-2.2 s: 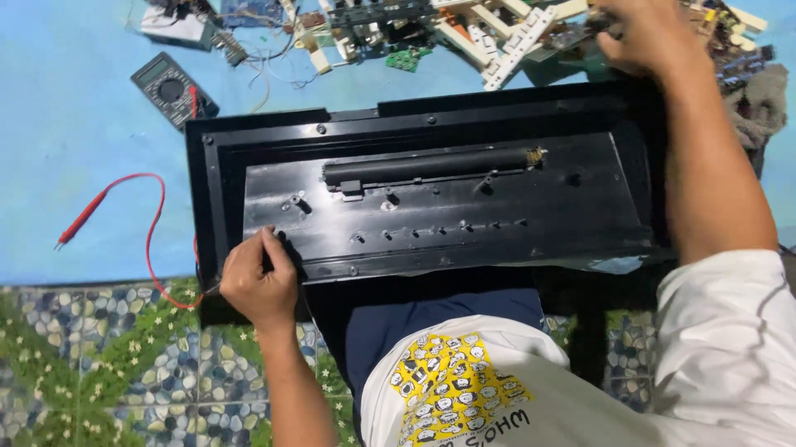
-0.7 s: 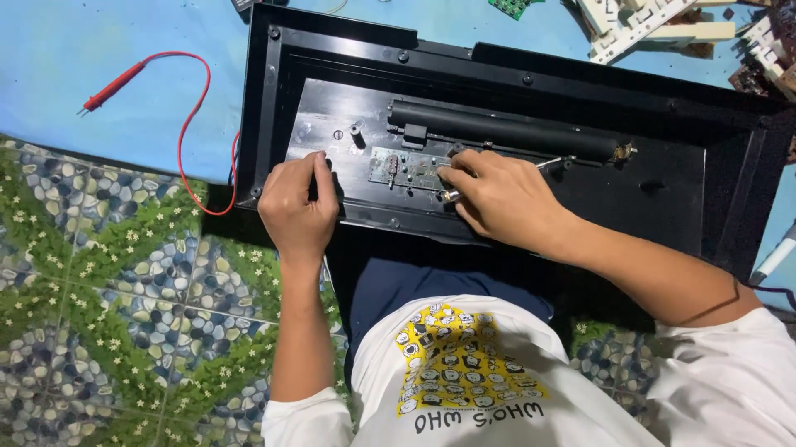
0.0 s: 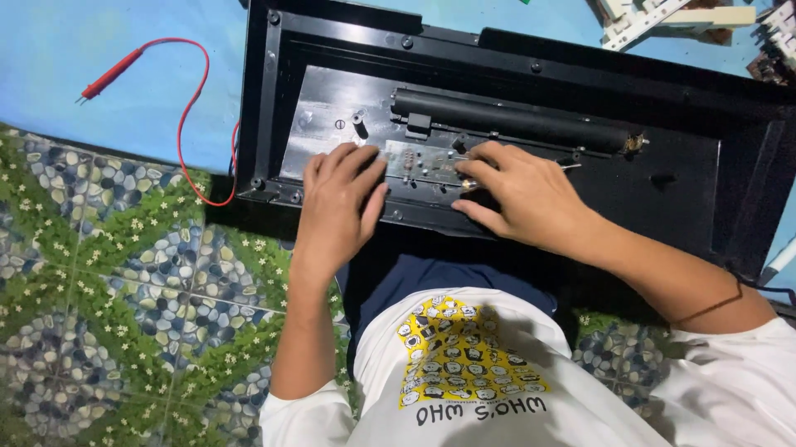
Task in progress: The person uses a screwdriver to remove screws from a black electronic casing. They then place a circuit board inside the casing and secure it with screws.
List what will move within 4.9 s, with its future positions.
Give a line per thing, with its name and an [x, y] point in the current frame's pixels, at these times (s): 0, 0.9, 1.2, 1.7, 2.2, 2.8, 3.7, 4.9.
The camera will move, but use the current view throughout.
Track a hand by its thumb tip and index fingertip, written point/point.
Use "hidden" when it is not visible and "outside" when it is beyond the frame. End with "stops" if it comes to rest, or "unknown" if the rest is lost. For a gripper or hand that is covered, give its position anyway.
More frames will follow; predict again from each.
long green circuit board: [435, 165] [460, 174] [449, 172] [444, 171] [429, 173] stops
screwdriver with brass-capped handle: [512, 176] [555, 190] [541, 193] [546, 190] [528, 192] stops
left hand: [384, 182]/[386, 162] [383, 189]/[388, 168] [390, 185]/[391, 164] [385, 183]/[385, 166] [377, 183]/[371, 168] [373, 185]/[354, 161] [375, 185]/[358, 164] [373, 185]/[356, 157]
right hand: [466, 202]/[464, 171] [529, 198]/[529, 168] [515, 197]/[510, 170] [522, 198]/[514, 167] [511, 196]/[500, 167] [507, 194]/[499, 161] [508, 195]/[500, 164] [507, 188]/[502, 164]

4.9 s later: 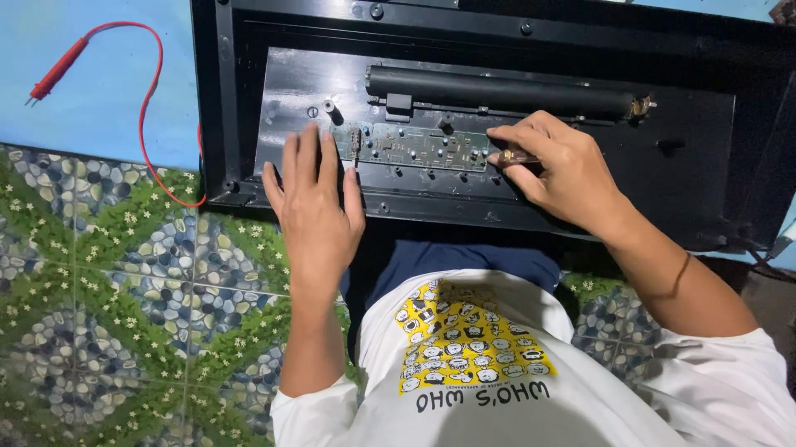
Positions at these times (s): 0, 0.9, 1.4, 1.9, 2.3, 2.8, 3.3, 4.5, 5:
long green circuit board: [412, 148] [413, 148] [412, 148] [410, 146] [411, 147] [411, 148] [413, 146] [425, 128] [421, 130]
screwdriver with brass-capped handle: [522, 156] [522, 158] [521, 164] [527, 159] [539, 164] [526, 164] [521, 162] [543, 123] [549, 123]
right hand: [499, 158]/[492, 132] [499, 158]/[493, 135] [497, 152]/[492, 149] [499, 143]/[495, 140] [505, 147]/[502, 138] [499, 145]/[493, 144] [498, 146]/[492, 143] [515, 114]/[514, 108] [522, 127]/[515, 120]

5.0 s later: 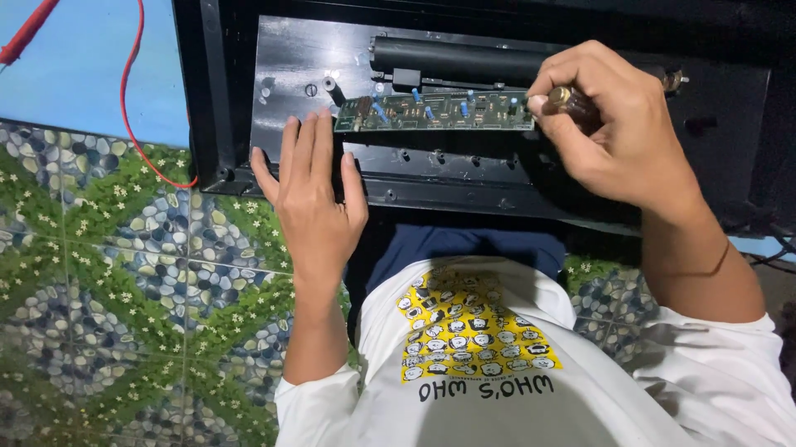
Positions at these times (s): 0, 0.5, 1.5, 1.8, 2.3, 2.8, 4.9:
long green circuit board: [435, 112] [435, 109] [427, 129] [426, 130] [426, 129] [424, 130] [432, 125]
screwdriver with brass-capped handle: [577, 107] [578, 92] [532, 135] [534, 139] [533, 138] [543, 139] hidden
left hand: [348, 158]/[326, 113] [345, 158]/[325, 109] [345, 173]/[340, 121] [344, 173]/[340, 125] [349, 172]/[339, 125] [342, 168]/[332, 118] [388, 155]/[381, 104]
right hand: [546, 111]/[540, 103] [542, 102]/[540, 99] [529, 138]/[520, 120] [528, 143]/[519, 123] [528, 137]/[519, 121] [533, 143]/[523, 119] unknown

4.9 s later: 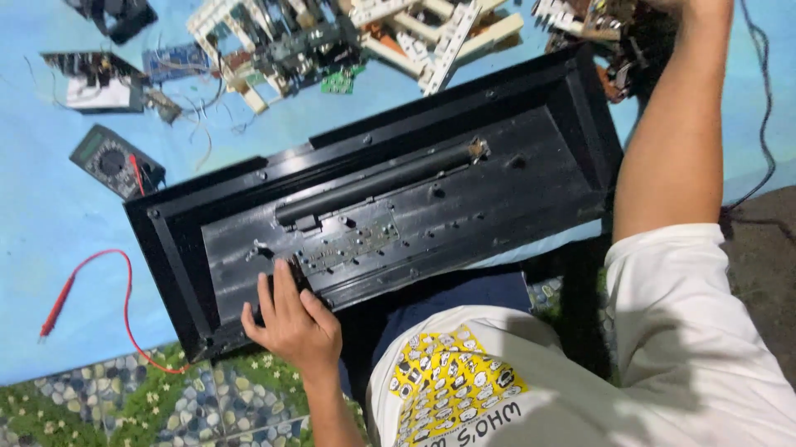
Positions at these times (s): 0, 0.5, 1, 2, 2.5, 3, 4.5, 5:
white plastic piano key assembly: [435, 31] [435, 31] [435, 31] [433, 27] [411, 26] [409, 28] [417, 36] [417, 36]
white frame with black piano keys: [280, 43] [280, 43] [280, 43] [280, 43] [272, 30] [260, 24] stops
left hand: [303, 291]/[285, 262] [307, 289]/[290, 263] [333, 313]/[337, 287] [342, 278]/[346, 262] stops

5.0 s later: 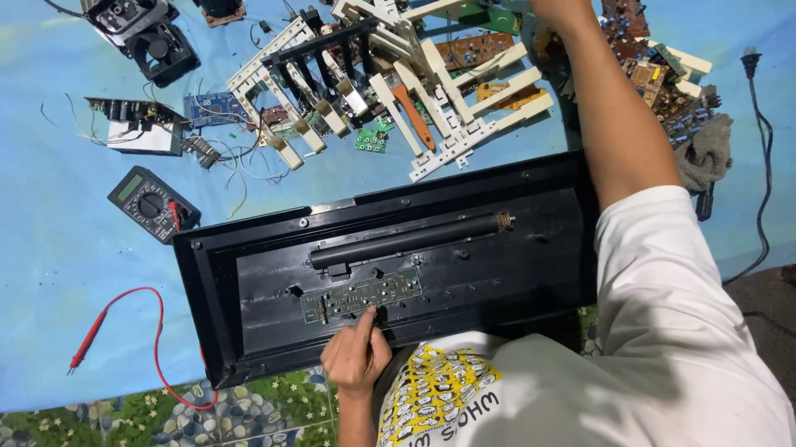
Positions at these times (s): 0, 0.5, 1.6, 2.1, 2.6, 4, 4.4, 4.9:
bunch of brown circuit boards: [644, 75] [644, 75] hidden hidden [610, 90] hidden hidden [598, 106]

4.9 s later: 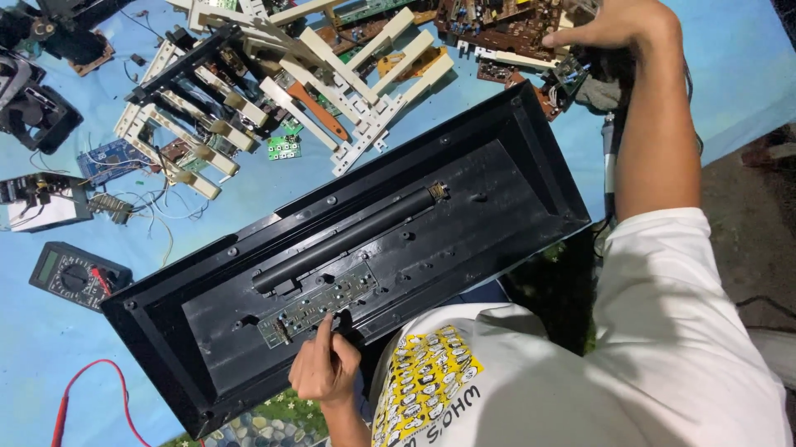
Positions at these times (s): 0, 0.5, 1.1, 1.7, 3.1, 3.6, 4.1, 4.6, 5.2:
long green circuit board: [581, 57] [596, 52] [622, 54] [401, 244] [398, 251] [400, 252] [403, 254] [413, 247] [381, 259]
screwdriver with brass-capped handle: hidden hidden [661, 61] [487, 239] [481, 244] [483, 242] [466, 259] [407, 275] [495, 228]
left hand: [319, 333]/[325, 314] [320, 335]/[326, 316] [319, 332]/[326, 314] [336, 306]/[317, 284] [370, 298]/[369, 274] [375, 294]/[374, 276] [373, 296]/[371, 282] [370, 298]/[371, 283] [368, 301]/[362, 283]
right hand: [552, 43]/outside [577, 100]/[615, 49] [642, 74]/[644, 51] [464, 229]/[458, 229] [454, 235]/[445, 232] [456, 236]/[450, 224] [434, 260]/[432, 239] [403, 276]/[384, 253] [442, 234]/[467, 168]

